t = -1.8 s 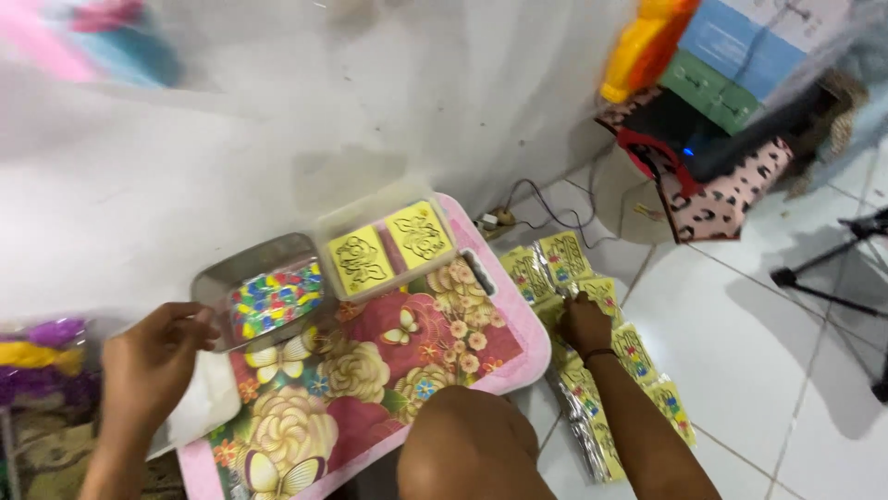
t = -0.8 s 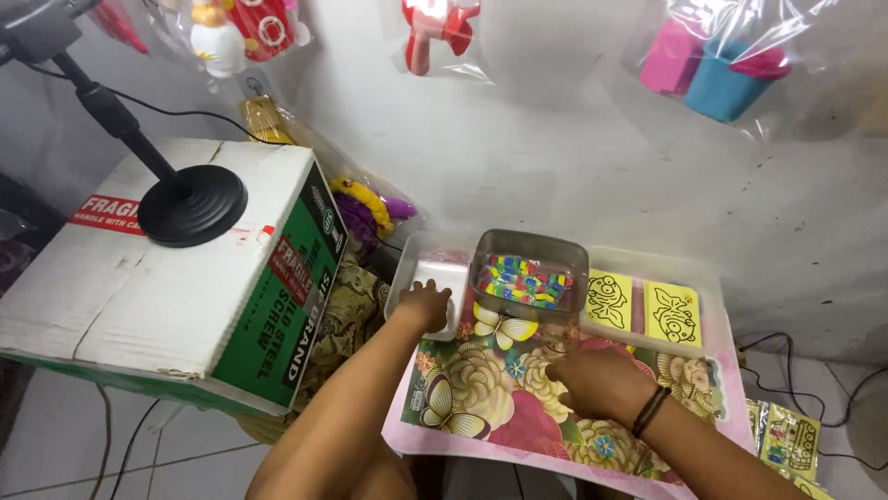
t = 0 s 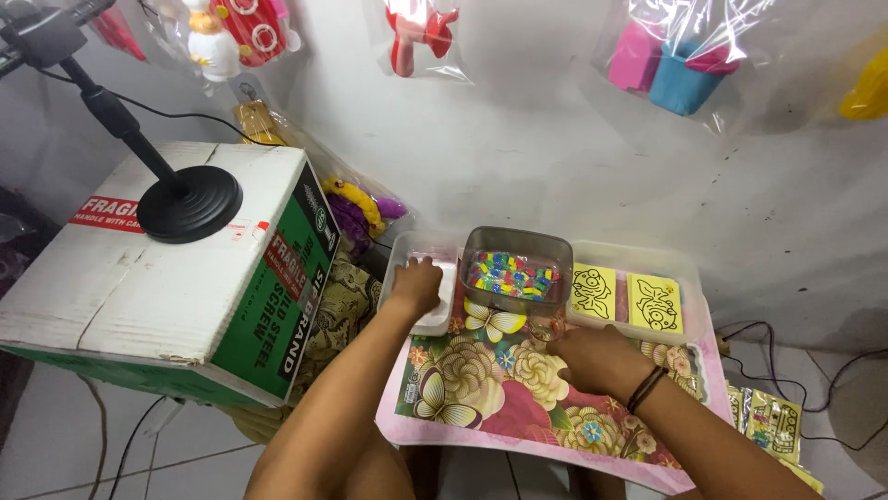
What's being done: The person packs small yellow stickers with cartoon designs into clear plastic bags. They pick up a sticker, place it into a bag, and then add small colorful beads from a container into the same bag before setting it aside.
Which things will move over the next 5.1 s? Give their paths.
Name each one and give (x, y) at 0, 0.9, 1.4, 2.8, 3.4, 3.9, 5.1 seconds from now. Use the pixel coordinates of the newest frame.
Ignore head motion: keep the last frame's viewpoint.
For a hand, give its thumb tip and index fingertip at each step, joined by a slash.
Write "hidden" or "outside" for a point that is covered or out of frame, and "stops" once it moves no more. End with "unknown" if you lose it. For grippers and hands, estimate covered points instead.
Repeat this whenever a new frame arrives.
yellow fish sticker: (592, 292) (592, 292) (592, 292) (592, 292) (597, 279) (604, 278) (608, 253)
clear plastic bag: (430, 285) (519, 270) (542, 280) (547, 276) (523, 279) (509, 274) (545, 296)
left hand: (424, 291)/(429, 282) (488, 254)/(496, 232) (520, 291)/(543, 251) (531, 280)/(530, 279) (497, 279)/(498, 280) (486, 282)/(483, 283) (524, 291)/(521, 286)
right hand: (564, 372)/(555, 358) (558, 294)/(566, 270) (566, 274)/(562, 263) (615, 297)/(611, 302) (608, 299)/(623, 276) (620, 287)/(624, 285) (645, 239)/(638, 232)

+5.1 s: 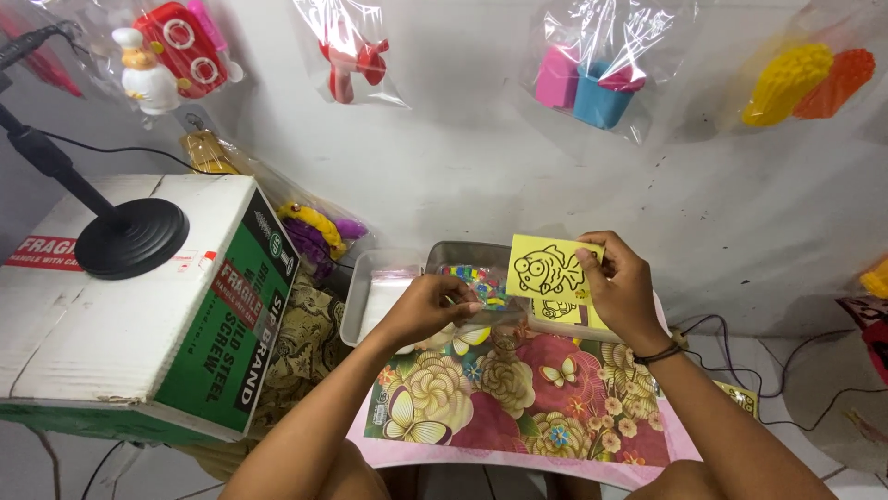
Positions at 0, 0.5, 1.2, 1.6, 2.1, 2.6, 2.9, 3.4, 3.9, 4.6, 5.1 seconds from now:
yellow fish sticker: (551, 268) (553, 275) (540, 313) (530, 326) (511, 344) (512, 337) (509, 337) (517, 318) (516, 298) (496, 306) (474, 295)
clear plastic bag: (497, 314) (498, 311) (496, 331) (498, 342) (506, 346) (514, 336) (520, 334) (535, 316) (543, 300) (552, 301) (533, 312)
left hand: (476, 311)/(474, 306) (479, 304)/(479, 307) (491, 315)/(491, 320) (497, 317)/(495, 322) (494, 324)/(495, 327) (488, 345)/(492, 327) (484, 339)/(489, 325) (484, 322)/(487, 289) (484, 308)/(484, 295) (474, 306)/(478, 301) (457, 290)/(458, 289)
right hand: (584, 252)/(578, 245) (584, 254)/(576, 247) (560, 275)/(547, 274) (539, 296)/(527, 282) (530, 336)/(536, 339) (529, 331)/(541, 330) (539, 325)/(537, 328) (549, 308)/(555, 314) (544, 296)/(561, 304) (527, 306)/(542, 306) (529, 308)/(533, 314)

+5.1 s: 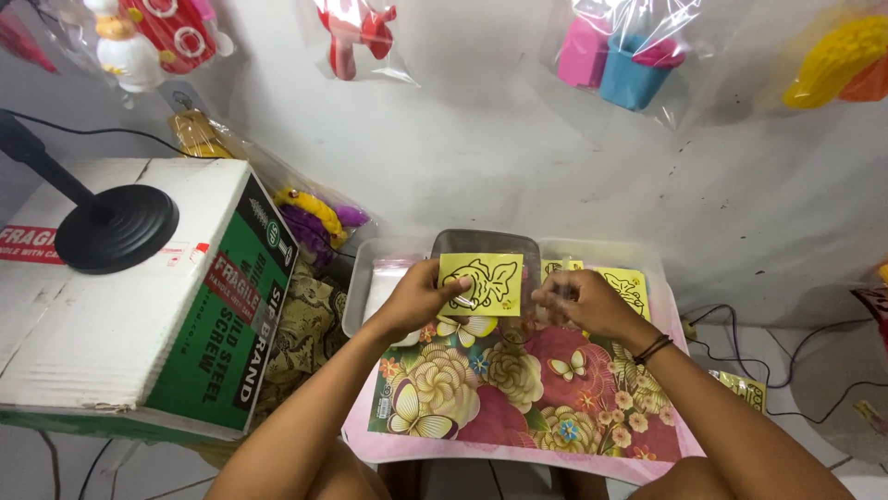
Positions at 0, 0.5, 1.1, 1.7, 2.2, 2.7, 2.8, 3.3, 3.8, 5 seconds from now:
yellow fish sticker: (481, 283) (479, 281) (471, 283) (474, 276) (478, 271) (498, 280) (497, 280) (495, 282) (489, 283) (451, 257)
clear plastic bag: (542, 301) (515, 333) (517, 321) (534, 287) (552, 273) (556, 275) (552, 273) (543, 277) (541, 280) (515, 262)
left hand: (464, 279)/(465, 277) (461, 277)/(460, 278) (454, 281)/(455, 280) (461, 277)/(459, 277) (463, 269)/(463, 271) (474, 271)/(482, 278) (475, 270)/(484, 276) (473, 266)/(482, 275) (490, 302)/(479, 279) (457, 274)/(443, 256)
right hand: (539, 296)/(542, 303) (534, 351)/(521, 342) (535, 333)/(530, 327) (563, 294)/(560, 292) (584, 273)/(579, 263) (560, 284)/(554, 266) (556, 284)/(553, 268) (542, 294)/(538, 280) (523, 303)/(521, 287) (575, 235)/(528, 260)

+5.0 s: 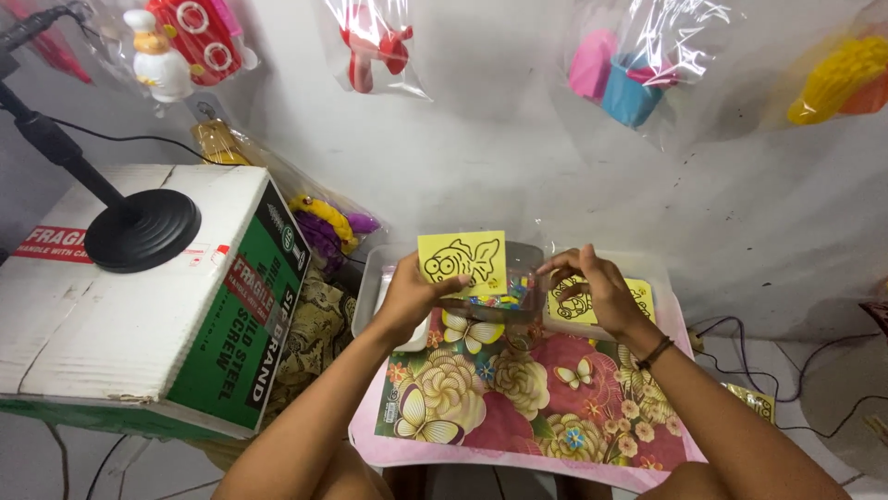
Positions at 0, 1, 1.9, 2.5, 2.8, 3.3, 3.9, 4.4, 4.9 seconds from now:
yellow fish sticker: (463, 264) (440, 256) (440, 268) (472, 266) (489, 268) (523, 284) (538, 294) (526, 293) (523, 299)
clear plastic bag: (527, 271) (484, 252) (486, 263) (522, 263) (537, 267) (562, 285) (571, 296) (556, 295) (553, 302)
small packet of colorful beads: hidden hidden (511, 272) (567, 255) (593, 260) (575, 274) (548, 290) (535, 286) (517, 288)
left hand: (469, 281)/(456, 264) (448, 273)/(434, 261) (452, 282)/(441, 271) (480, 284)/(468, 271) (493, 286)/(481, 271) (523, 304)/(511, 285) (540, 313)/(532, 296) (524, 292)/(518, 291) (520, 297)/(514, 299)
right hand: (586, 244)/(539, 269) (462, 292)/(472, 298) (499, 274)/(498, 255) (561, 260)/(577, 241) (591, 264)/(606, 251) (580, 274)/(603, 252) (553, 296)/(567, 275) (554, 287)/(567, 295) (539, 298)/(548, 302)

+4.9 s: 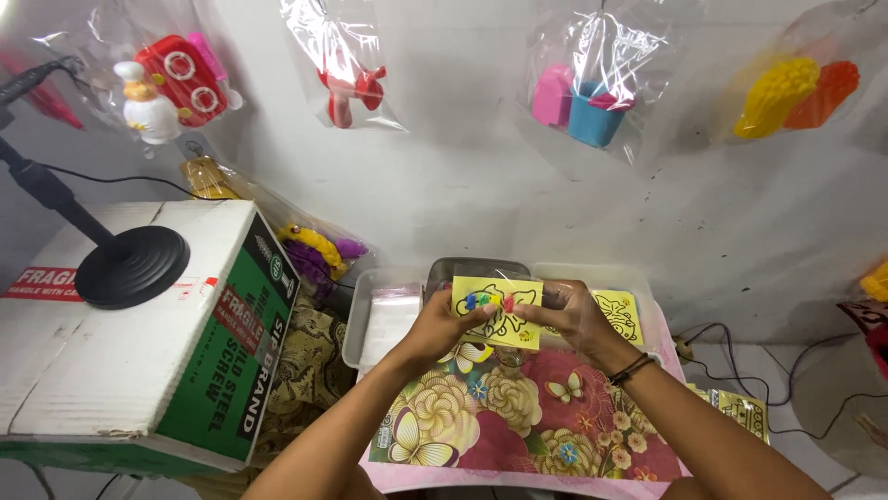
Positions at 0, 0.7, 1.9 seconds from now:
yellow fish sticker: (497, 311) (508, 354) (499, 330)
clear plastic bag: (526, 312) (526, 342) (501, 318)
small packet of colorful beads: (491, 300) (493, 347) (494, 346)
left hand: (494, 309)/(490, 311) (495, 340)/(502, 300) (471, 292)/(478, 299)
right hand: (512, 309)/(520, 312) (512, 342)/(518, 330) (532, 300)/(525, 303)

